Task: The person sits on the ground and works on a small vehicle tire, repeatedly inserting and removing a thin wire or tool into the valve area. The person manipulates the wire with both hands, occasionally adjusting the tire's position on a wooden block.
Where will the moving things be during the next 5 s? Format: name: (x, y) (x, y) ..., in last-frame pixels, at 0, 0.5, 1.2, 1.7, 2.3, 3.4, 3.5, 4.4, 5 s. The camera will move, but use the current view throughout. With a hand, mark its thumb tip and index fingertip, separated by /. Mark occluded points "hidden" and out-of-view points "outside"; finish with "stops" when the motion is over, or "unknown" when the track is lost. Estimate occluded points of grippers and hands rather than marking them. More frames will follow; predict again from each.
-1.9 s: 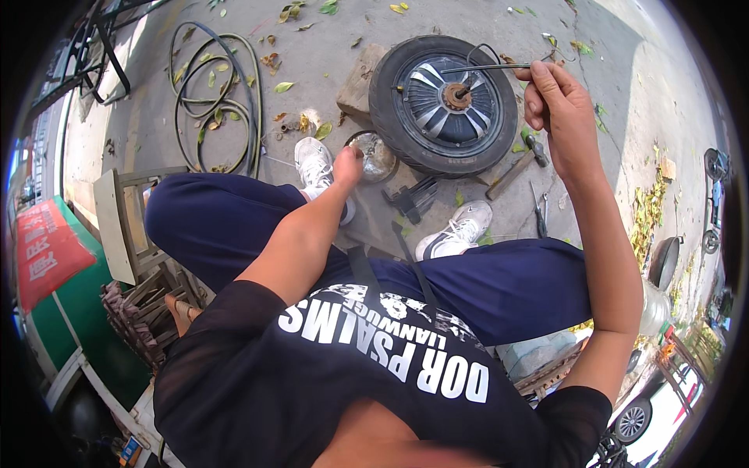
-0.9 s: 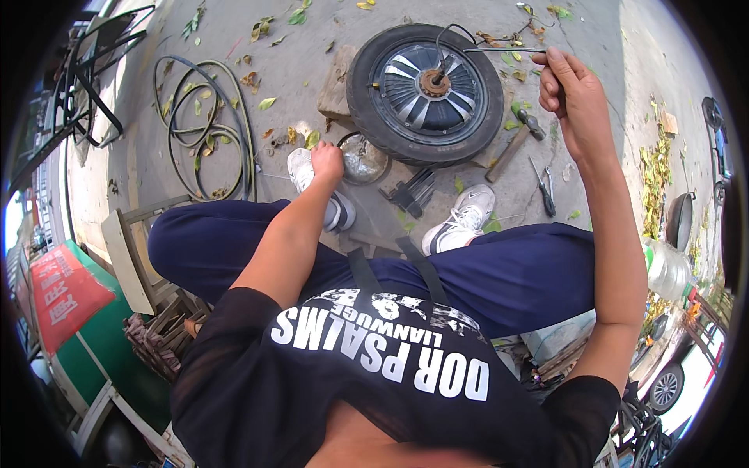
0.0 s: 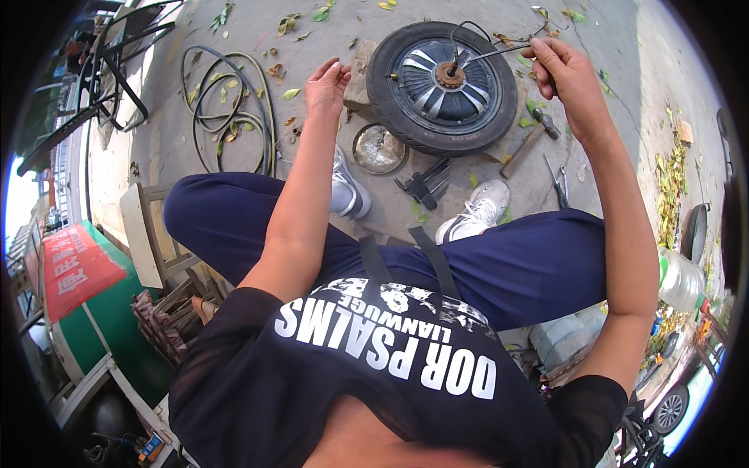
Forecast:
thin metal screwdriver: (506, 50) (515, 79) (507, 88) (505, 87) (508, 89) (492, 73) (491, 73) (492, 72) hidden
left hand: (339, 66)/(338, 62) (472, 109)/(475, 113) (470, 99)/(477, 97) (470, 100)/(477, 98) (473, 98)/(478, 97) (487, 93)/(482, 78) (487, 93)/(481, 78) (484, 83)/(486, 80) (485, 77)/(485, 75)
right hand: (533, 41)/(524, 56) (529, 69)/(530, 86) (521, 77)/(523, 90) (520, 77)/(521, 89) (529, 82)/(525, 97) (502, 60)/(505, 66) (500, 61)/(503, 66) (496, 68)/(501, 78) (491, 75)/(495, 78)

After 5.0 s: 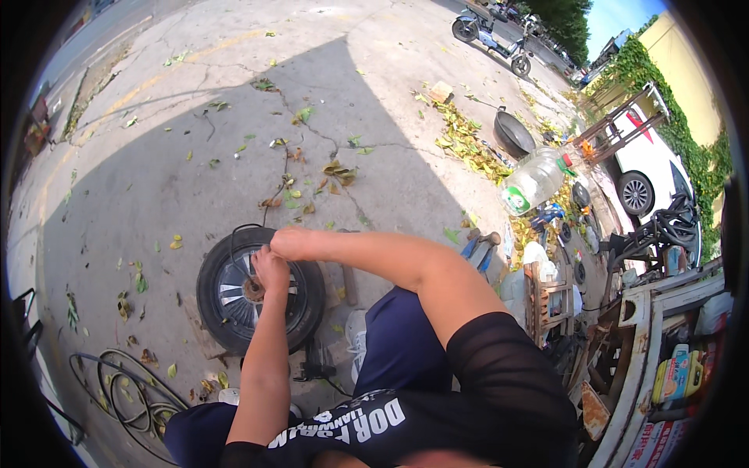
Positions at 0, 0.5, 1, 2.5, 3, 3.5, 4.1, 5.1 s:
left hand: (279, 253)/(277, 250) (280, 253)/(279, 250) (287, 250)/(283, 251) (296, 247)/(292, 250) (295, 246)/(291, 249) (294, 245)/(292, 248) (293, 249)/(291, 251) (289, 248)/(285, 250)
right hand: (280, 256)/(284, 253) (274, 244)/(280, 243) (287, 251)/(288, 244) (292, 239)/(301, 235) (298, 248)/(298, 238) (289, 233)/(297, 227) (291, 243)/(304, 235) (282, 232)/(290, 234)

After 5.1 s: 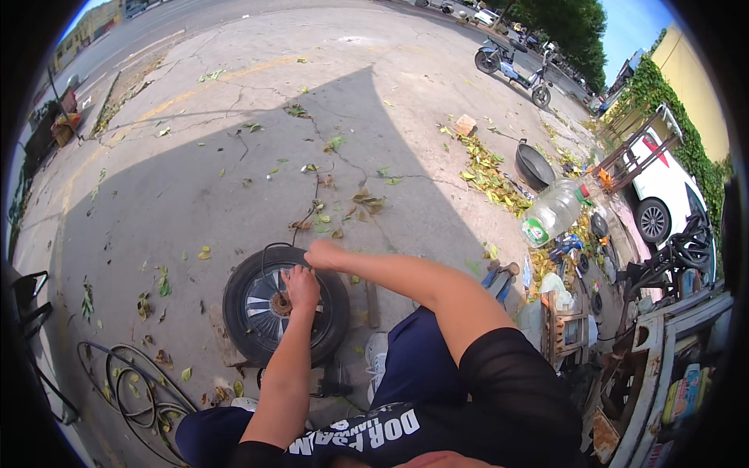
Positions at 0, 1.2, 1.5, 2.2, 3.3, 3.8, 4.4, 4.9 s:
right hand: (307, 255)/(315, 258) (308, 274)/(311, 270) (298, 258)/(308, 268) (307, 268)/(313, 266) (304, 254)/(309, 267) (313, 267)/(318, 268) (306, 272)/(314, 267) (301, 268)/(309, 267)

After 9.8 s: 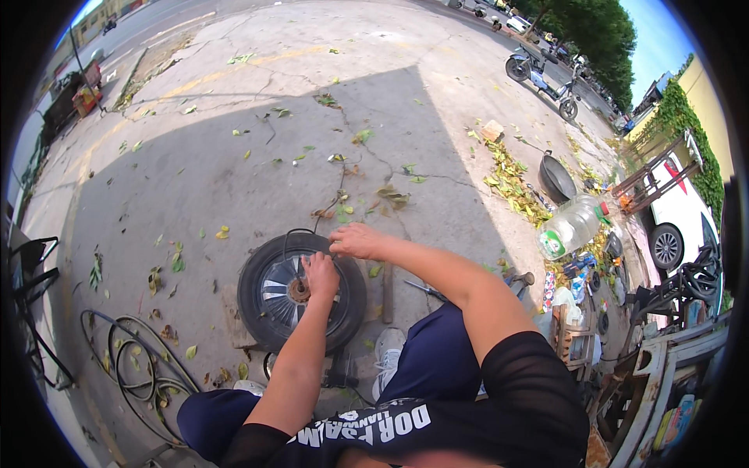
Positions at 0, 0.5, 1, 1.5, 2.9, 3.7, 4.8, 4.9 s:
thin metal screwdriver: (331, 252) hidden hidden hidden (313, 267) (321, 256) (314, 319) (309, 316)
left hand: (329, 266)/(329, 261) (328, 267)/(328, 261) (329, 267)/(330, 261) (328, 268)/(328, 262) (283, 367)/(281, 364) (269, 364)/(269, 365) (240, 311)/(239, 307) (241, 310)/(239, 307)
right hand: (339, 257)/(340, 252) (340, 256)/(338, 253) (341, 257)/(339, 254) (342, 258)/(337, 255) (325, 251)/(335, 258) (333, 240)/(341, 248) (315, 317)/(323, 313) (309, 315)/(318, 311)

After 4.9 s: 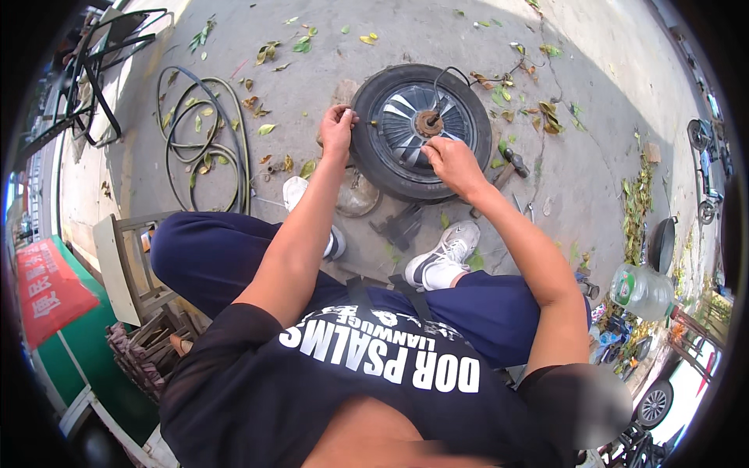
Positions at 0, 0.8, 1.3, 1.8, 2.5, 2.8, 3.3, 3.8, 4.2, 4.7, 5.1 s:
thin metal screwdriver: (423, 152) (426, 182) (453, 184) (473, 173) (476, 137) (469, 117) (448, 99) (438, 102) (474, 120) (489, 114) (477, 100)
left hand: (350, 109)/(351, 106) (364, 114)/(364, 108) (360, 111)/(362, 105) (357, 109)/(359, 104) (360, 114)/(360, 109) (363, 115)/(364, 109) (365, 116)/(365, 110) (364, 116)/(365, 111) (369, 107)/(371, 101) (438, 99)/(439, 93) (444, 102)/(447, 97)
right hand: (425, 150)/(434, 154) (433, 178)/(433, 183) (465, 190)/(460, 196) (484, 178)/(476, 184) (484, 128)/(479, 137) (471, 111)/(472, 120) (443, 96)/(446, 100) (437, 98)/(438, 104) (487, 118)/(491, 118) (499, 115)/(507, 116) (488, 103)/(495, 104)

